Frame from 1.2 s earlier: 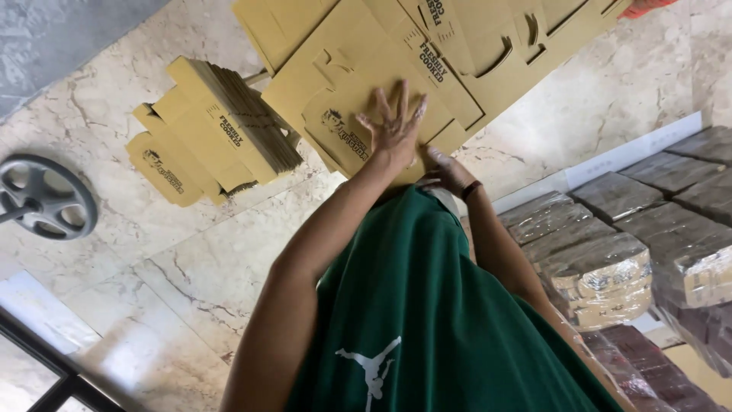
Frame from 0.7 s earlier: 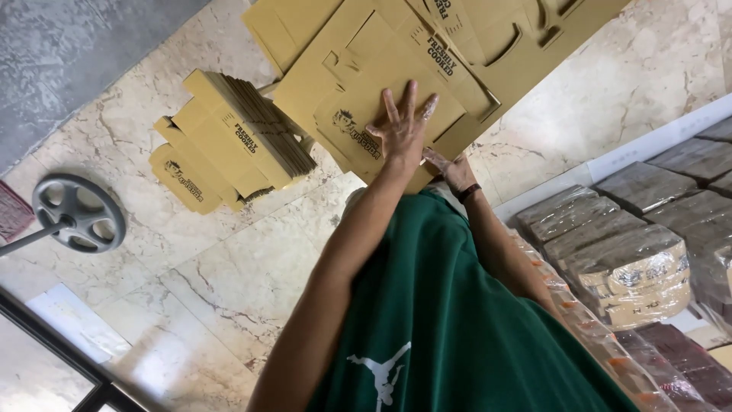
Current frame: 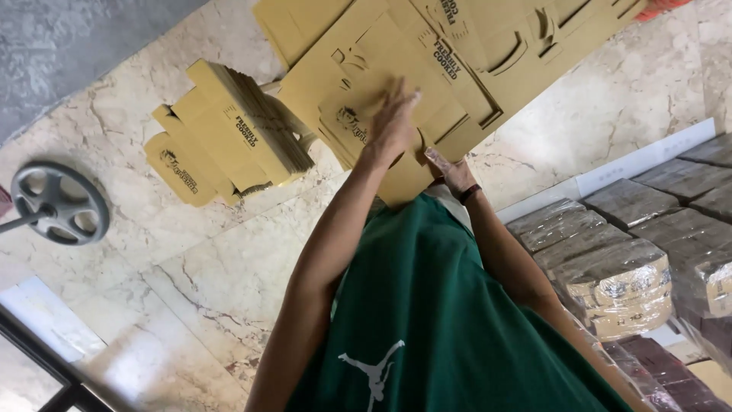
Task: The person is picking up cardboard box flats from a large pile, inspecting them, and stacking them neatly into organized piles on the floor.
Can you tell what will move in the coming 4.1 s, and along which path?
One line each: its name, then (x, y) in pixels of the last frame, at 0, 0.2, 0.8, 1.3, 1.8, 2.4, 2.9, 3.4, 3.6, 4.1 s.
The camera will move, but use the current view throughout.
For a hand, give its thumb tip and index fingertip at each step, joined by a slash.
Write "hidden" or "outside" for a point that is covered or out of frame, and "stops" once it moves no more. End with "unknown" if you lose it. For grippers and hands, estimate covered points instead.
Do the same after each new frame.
die-cut brown cardboard sheet: (448, 51) (447, 47) (446, 26) (440, 31) (445, 38) (455, 46) (452, 42) stops
left hand: (401, 122)/(419, 92) (368, 133)/(339, 120) (395, 154)/(358, 159) (382, 173)/(368, 178) (373, 170)/(364, 174) (370, 168)/(355, 170) (369, 166)/(366, 171) (371, 162)/(372, 169) stops
right hand: (424, 152)/(428, 142) (423, 157)/(427, 148) outside outside outside outside outside outside outside outside

